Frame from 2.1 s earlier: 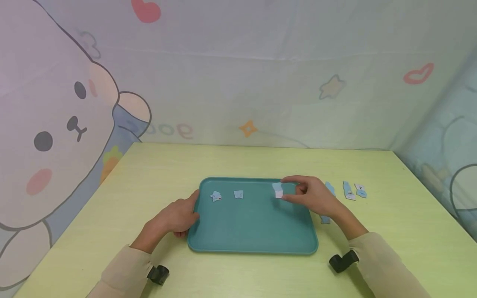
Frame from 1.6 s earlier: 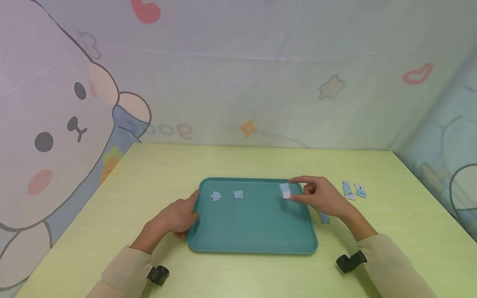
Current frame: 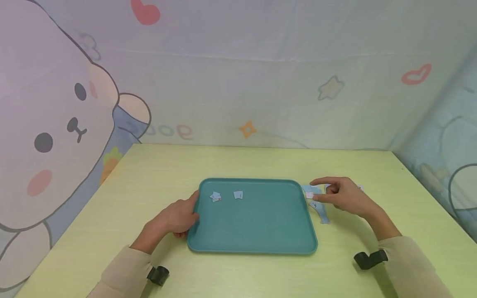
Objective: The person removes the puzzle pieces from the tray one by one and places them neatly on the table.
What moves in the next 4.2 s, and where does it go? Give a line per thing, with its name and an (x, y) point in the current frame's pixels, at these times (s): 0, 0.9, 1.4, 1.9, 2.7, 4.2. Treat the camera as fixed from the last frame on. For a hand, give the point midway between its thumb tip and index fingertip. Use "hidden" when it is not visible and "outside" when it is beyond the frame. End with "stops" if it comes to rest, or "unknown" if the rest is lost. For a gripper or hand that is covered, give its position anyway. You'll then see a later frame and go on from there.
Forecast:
blue and white puzzle piece: (308, 192) (318, 194) (326, 198) (332, 203) (335, 206) (336, 208)
right hand: (305, 190) (316, 192) (322, 197) (328, 200) (331, 202) (331, 203)

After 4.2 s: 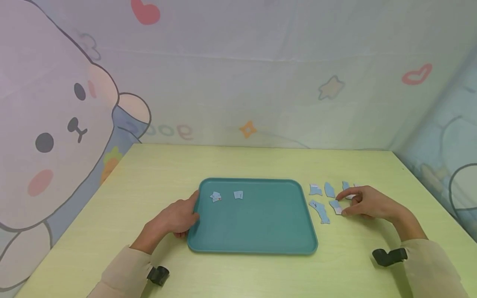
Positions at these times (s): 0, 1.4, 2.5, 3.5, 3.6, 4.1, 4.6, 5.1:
right hand: (331, 203) (321, 187) (297, 181) (279, 181) (276, 180) (263, 181) (255, 182) (247, 185)

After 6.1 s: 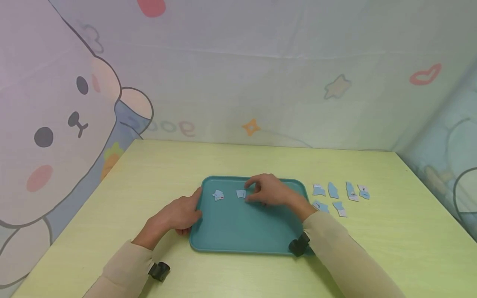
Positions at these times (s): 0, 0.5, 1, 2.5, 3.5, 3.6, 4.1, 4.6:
small square blue puzzle piece: (241, 194) (241, 194) (241, 194) (254, 189) (278, 198) (279, 199) (290, 199) (299, 199)
right hand: (243, 192) (243, 192) (243, 192) (256, 187) (278, 197) (280, 198) (290, 199) (296, 198)

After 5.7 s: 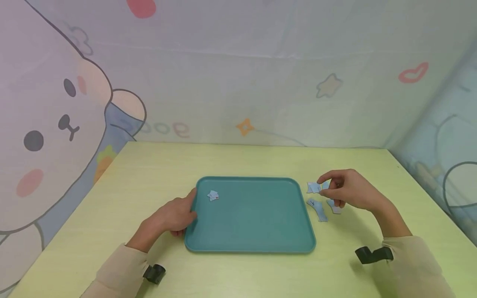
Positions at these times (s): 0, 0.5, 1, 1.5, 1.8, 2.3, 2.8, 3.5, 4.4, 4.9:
small square blue puzzle piece: (316, 188) (326, 188) (335, 190) (345, 196) (348, 199) (349, 202) stops
right hand: (313, 187) (321, 187) (332, 188) (340, 193) (342, 197) (343, 201) (343, 202) (343, 201) (330, 184) (313, 179)

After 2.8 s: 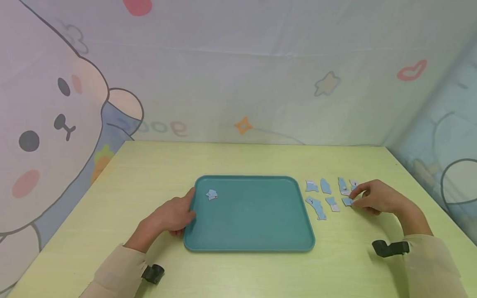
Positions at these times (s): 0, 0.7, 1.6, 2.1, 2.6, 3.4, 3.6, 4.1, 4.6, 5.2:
right hand: (342, 200) (341, 199) (328, 182) (311, 177) (297, 175) (267, 177) (262, 178) (251, 181) (244, 183) (233, 186)

